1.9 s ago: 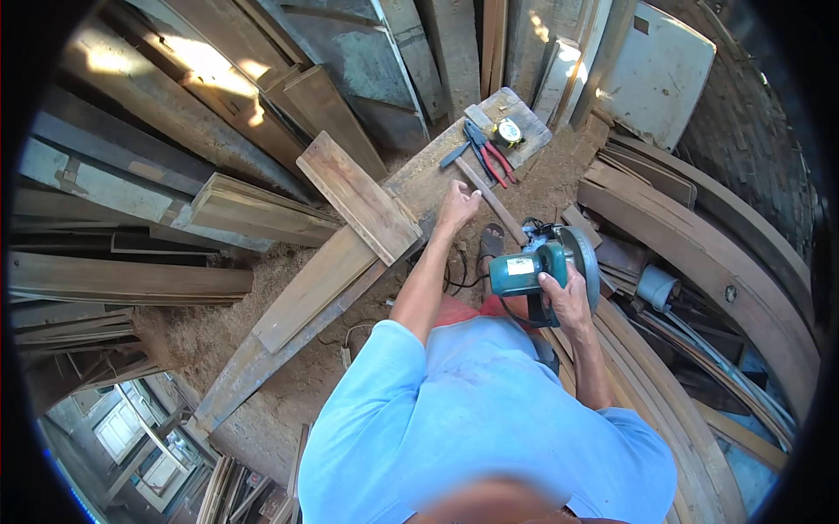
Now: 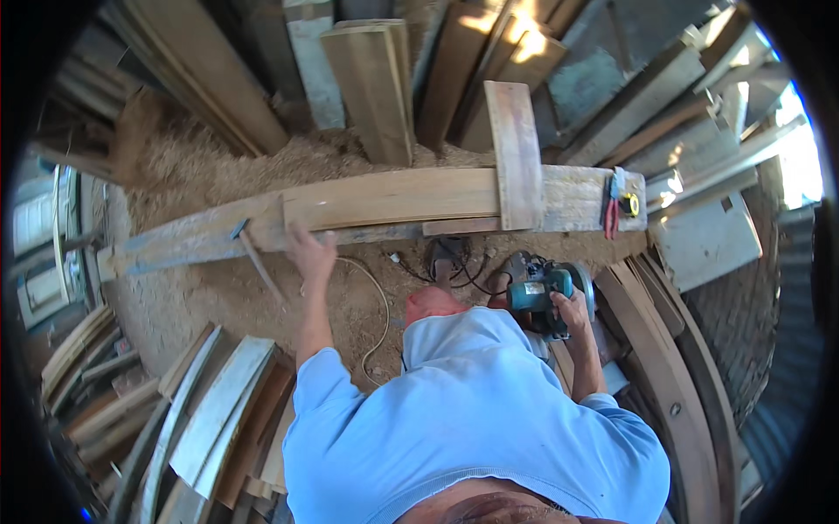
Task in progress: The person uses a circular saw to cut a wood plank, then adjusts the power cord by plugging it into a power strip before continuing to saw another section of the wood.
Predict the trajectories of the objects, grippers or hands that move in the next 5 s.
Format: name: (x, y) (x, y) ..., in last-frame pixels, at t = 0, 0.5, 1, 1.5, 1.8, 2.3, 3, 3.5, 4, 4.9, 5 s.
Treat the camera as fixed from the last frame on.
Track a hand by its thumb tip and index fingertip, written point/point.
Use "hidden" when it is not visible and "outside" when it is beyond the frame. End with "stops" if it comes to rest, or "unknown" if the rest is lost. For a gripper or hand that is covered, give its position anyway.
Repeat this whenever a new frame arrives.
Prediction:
teal circular saw: (551, 293) (598, 274) (557, 220) (540, 202) (540, 198) (539, 199) (541, 204) (509, 207) (453, 212) stops
left hand: (328, 240)/(296, 223) (447, 232)/(480, 210) (451, 232)/(479, 216) (457, 231)/(470, 216) (455, 237)/(464, 221) (543, 208)/(523, 181) (526, 208)/(523, 201) (502, 218)/(501, 225) (480, 214)/(466, 196) (484, 216)/(466, 195) (487, 216)/(468, 195)
right hand: (554, 294)/(555, 294) (594, 285)/(597, 275) (552, 239)/(554, 229) (530, 219)/(533, 206) (530, 211)/(534, 198) (579, 231)/(579, 220) (544, 238)/(535, 235) (512, 272)/(505, 271) (491, 270)/(485, 270) (503, 266)/(497, 263) (506, 264)/(500, 260)

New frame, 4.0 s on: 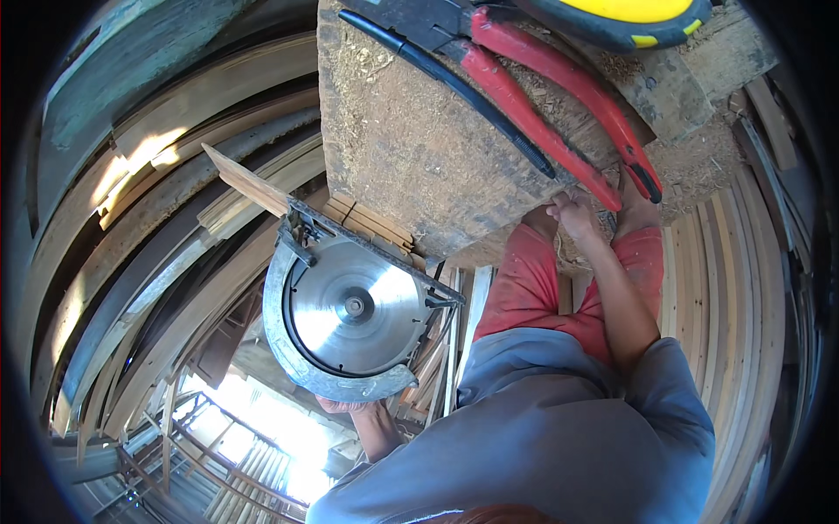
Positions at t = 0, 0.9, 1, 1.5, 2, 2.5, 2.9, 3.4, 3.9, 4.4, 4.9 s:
teal circular saw: (354, 309) (351, 313) (349, 313) (350, 311) (359, 285) (358, 308) (342, 351) (354, 368) (371, 364) (360, 352) (361, 347)
red-handled pliers: (524, 81) (524, 81) (524, 81) (524, 81) (524, 81) (524, 81) (524, 81) outside outside (558, 378) (589, 99)
left hand: (314, 388)/(313, 356) (316, 388)/(312, 356) (316, 388)/(313, 356) (324, 384)/(320, 350) (342, 334)/(352, 331) (342, 331)/(351, 328) (337, 374)/(345, 369) (353, 389)/(352, 387) (362, 385)/(369, 382) (349, 370)/(354, 367) (352, 371)/(357, 366)
right hand: (554, 191)/(548, 190) (562, 181)/(554, 174) (561, 179)/(552, 172) (562, 173)/(556, 171) (611, 206)/(606, 196) (527, 208)/(534, 175) (530, 168)/(547, 124) (598, 34)/outside (620, 36)/(630, 8) (547, 363)/(545, 362) (591, 162)/(611, 139)

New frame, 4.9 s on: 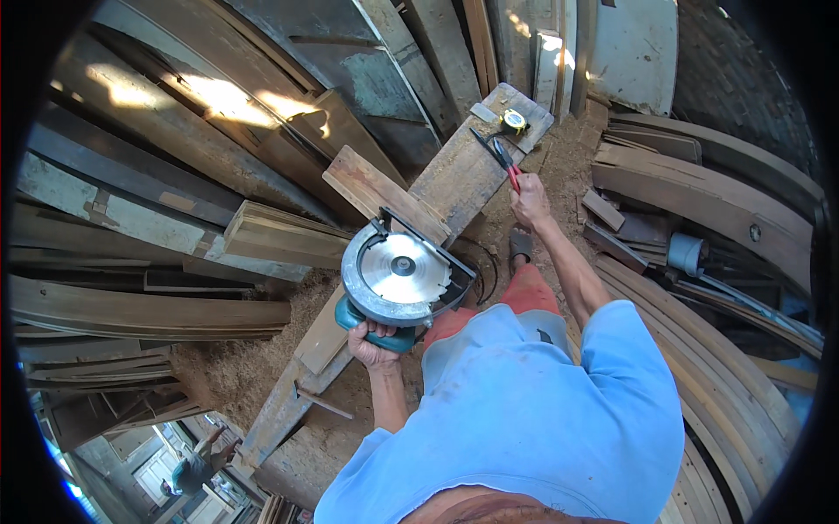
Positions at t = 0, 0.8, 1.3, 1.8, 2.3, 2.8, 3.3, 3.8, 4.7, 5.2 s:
teal circular saw: (396, 278) (427, 279) (470, 294) (474, 296) (447, 233) (408, 217) stops
red-handled pliers: (509, 166) (536, 239) (527, 360) (541, 409) (548, 335) (440, 339) (430, 336) (429, 331) (431, 323) (444, 333)
left hand: (361, 327)/(365, 327) (373, 315)/(377, 319) (413, 287)/(409, 289) (422, 283)/(416, 285) (381, 257)/(386, 258) (355, 258)/(358, 259) (354, 263)/(359, 259) (357, 261)/(361, 260) (358, 258)/(362, 260) (352, 265)/(356, 263)
right hand: (511, 190)/(515, 183) (534, 260)/(538, 258) (518, 364)/(517, 366) (528, 408)/(527, 410) (536, 383)/(534, 360) (454, 396)/(437, 383) (449, 389)/(429, 379) (447, 385)/(414, 364) (439, 375)/(436, 363) (448, 386)/(436, 369)

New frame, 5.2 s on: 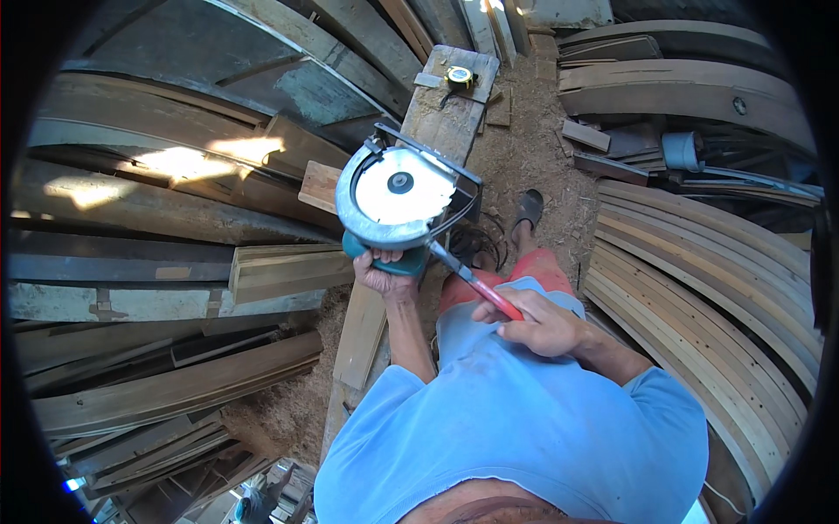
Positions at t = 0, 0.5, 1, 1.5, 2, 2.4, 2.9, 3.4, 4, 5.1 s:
teal circular saw: (397, 195) (378, 216) (389, 218) (391, 216) (414, 197) (447, 187) (463, 188) (467, 181) (465, 189) (469, 192)
red-handled pliers: (478, 284) (507, 260) (505, 269) (506, 277) (519, 284) (530, 269) (540, 263) (543, 257) (539, 261) (595, 204)
left hand: (365, 256)/(368, 253) (349, 282)/(348, 246) (358, 283)/(362, 247) (360, 280)/(363, 244) (372, 254)/(376, 252) (409, 227)/(413, 228) (437, 211)/(436, 211) (445, 201)/(444, 205) (452, 204)/(431, 184) (456, 210)/(436, 186)
right hand: (503, 332)/(485, 319) (535, 308)/(519, 303) (531, 313)/(516, 311) (536, 315)/(519, 313) (552, 330)/(536, 326) (554, 318)/(542, 314) (559, 299)/(551, 300) (558, 288)/(544, 283) (550, 291)/(546, 295) (601, 240)/(595, 240)

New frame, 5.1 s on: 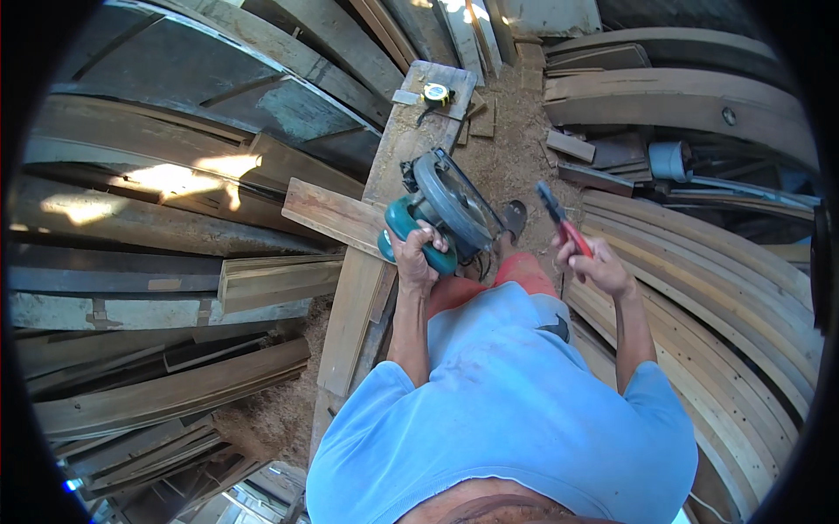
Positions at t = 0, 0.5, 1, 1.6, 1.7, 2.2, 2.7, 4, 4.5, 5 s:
teal circular saw: (439, 214) (449, 248) (423, 221) (430, 213) (431, 212) (436, 211) (436, 207) (457, 254) (473, 244) (491, 237)
red-handled pliers: (565, 225) (442, 139) (535, 232) (514, 272) (514, 270) (518, 269) (516, 268) (423, 131) stops
left hand: (426, 232)/(408, 207) (444, 275)/(423, 245) (404, 244)/(404, 244) (410, 231)/(410, 234) (413, 231)/(411, 233) (420, 229)/(415, 230) (420, 225)/(415, 223) (457, 246)/(447, 231) (468, 254)/(479, 233) (355, 353)/(343, 355)
right hand: (570, 261)/(565, 261) (462, 156)/(461, 155) (564, 271)/(550, 269) (534, 301)/(525, 303) (533, 303)/(522, 304) (538, 301)/(529, 302) (532, 304)/(529, 302) (474, 251)/(475, 240) (477, 230)/(478, 235) (481, 220)/(491, 228)

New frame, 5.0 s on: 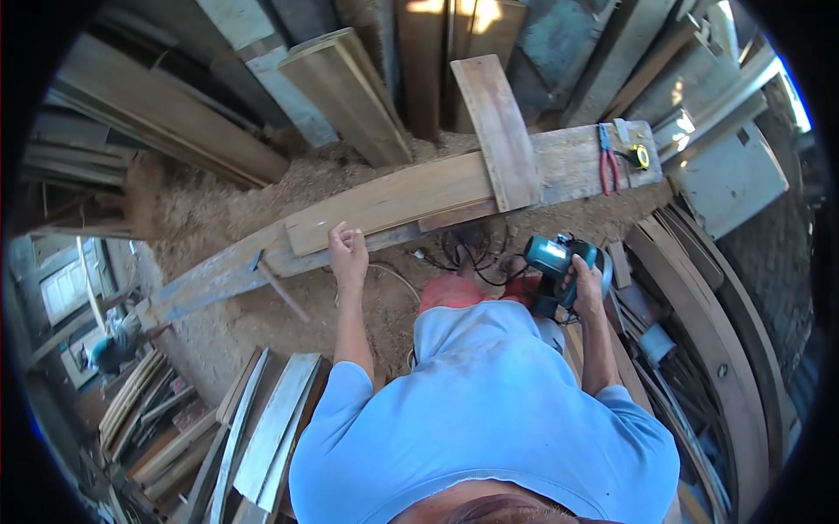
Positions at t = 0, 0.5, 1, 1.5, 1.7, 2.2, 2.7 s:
teal circular saw: (568, 271) (583, 266) (561, 194) (531, 178) (526, 171) (535, 169) (535, 177)
left hand: (364, 231)/(346, 221) (458, 227)/(486, 197) (460, 225)/(485, 201) (468, 225)/(485, 197) (467, 228)/(485, 202) (478, 213)/(473, 198) (528, 190)/(515, 176)
right hand: (576, 255)/(574, 266) (580, 275)/(583, 268) (556, 221)/(556, 207) (524, 204)/(526, 189) (520, 194)/(522, 180) (520, 181)/(536, 167) (554, 211)/(550, 207)

